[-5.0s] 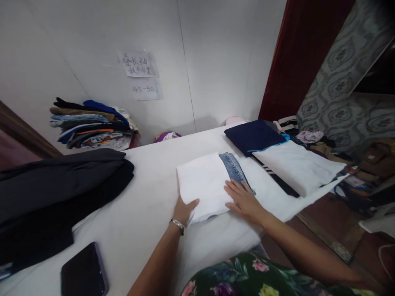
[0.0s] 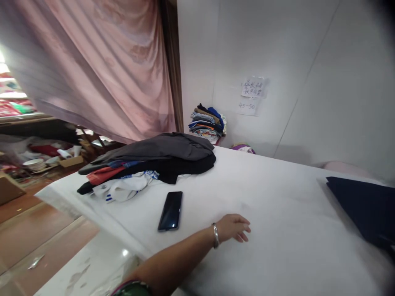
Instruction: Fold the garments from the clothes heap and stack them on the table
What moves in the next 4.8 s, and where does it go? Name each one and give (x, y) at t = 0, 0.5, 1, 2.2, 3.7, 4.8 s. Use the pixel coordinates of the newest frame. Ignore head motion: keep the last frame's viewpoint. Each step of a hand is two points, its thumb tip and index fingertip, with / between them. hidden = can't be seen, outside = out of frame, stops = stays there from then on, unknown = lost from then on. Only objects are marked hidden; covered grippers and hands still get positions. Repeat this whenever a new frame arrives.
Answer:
dark grey blazer: (164, 150) (164, 150) (160, 147) (160, 130) (261, 193) (264, 221)
left hand: (251, 227)/(249, 226) (202, 179)/(203, 177) (182, 159)/(185, 150) (186, 110)/(185, 112) (276, 201)/(269, 190) (240, 165)/(236, 166)

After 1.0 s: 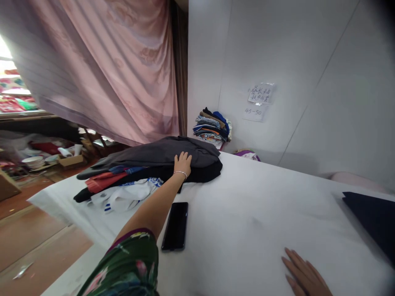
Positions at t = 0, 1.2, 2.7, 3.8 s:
dark grey blazer: (167, 153) (169, 136) (284, 213) (287, 247)
left hand: (189, 166)/(192, 156) (197, 114)/(196, 116) (295, 220)/(286, 206) (251, 175)/(246, 176)
right hand: (292, 289)/(287, 262) (287, 281)/(281, 256) outside/(382, 265) outside

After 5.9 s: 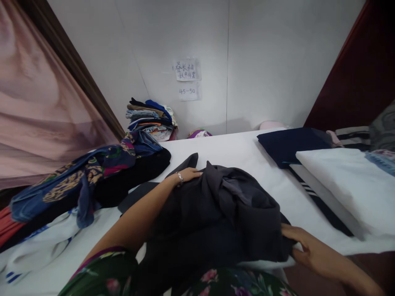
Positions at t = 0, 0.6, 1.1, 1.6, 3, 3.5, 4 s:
dark grey blazer: (213, 222) (211, 208) (209, 180) (197, 191) (221, 207) (220, 206) (220, 201)
left hand: (204, 174)/(201, 178) (159, 151)/(158, 153) (173, 96)/(170, 98) (179, 185)/(180, 183) (251, 233)/(244, 230) (192, 174)/(187, 172) (177, 181)/(175, 182)
right hand: (293, 254)/(268, 238) (312, 200)/(307, 192) (273, 115)/(269, 114) (253, 177)/(257, 171) unknown

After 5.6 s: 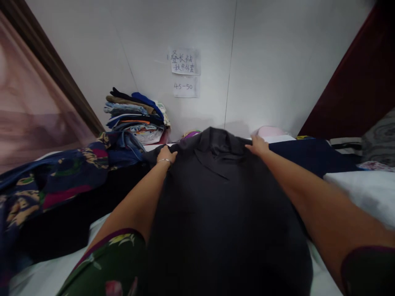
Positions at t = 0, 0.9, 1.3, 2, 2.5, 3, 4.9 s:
dark grey blazer: (222, 214) (225, 223) (226, 228) (233, 243) (224, 230) (221, 227) (218, 217)
left hand: (177, 152)/(172, 149) (188, 242)/(184, 221) (187, 243)/(184, 222) (132, 236)/(133, 233) (160, 203)/(159, 204) (164, 186)/(164, 185) (180, 195)/(175, 185)

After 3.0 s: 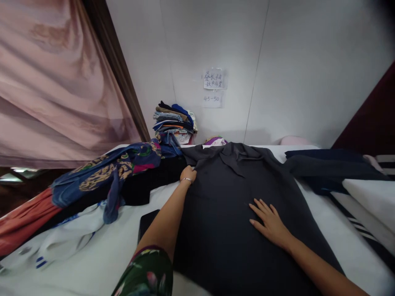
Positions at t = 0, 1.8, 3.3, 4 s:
dark grey blazer: (238, 214) (235, 206) (229, 203) (231, 211)
left hand: (195, 173)/(194, 173) (206, 182)/(201, 174) stops
right hand: (250, 220)/(248, 205) (275, 154)/(277, 153) (242, 170)/(239, 169) (243, 200)/(243, 191)

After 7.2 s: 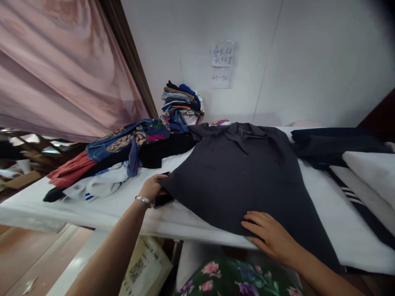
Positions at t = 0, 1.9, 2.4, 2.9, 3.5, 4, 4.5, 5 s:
dark grey blazer: (244, 177) (224, 176) (230, 177) (236, 179) (232, 177) (230, 176) (226, 177) (225, 179)
left hand: (166, 184)/(168, 178) (156, 202)/(168, 188) unknown
right hand: (250, 237)/(241, 225) (240, 145)/(241, 141) (239, 188)/(237, 175) (276, 195)/(268, 186) unknown

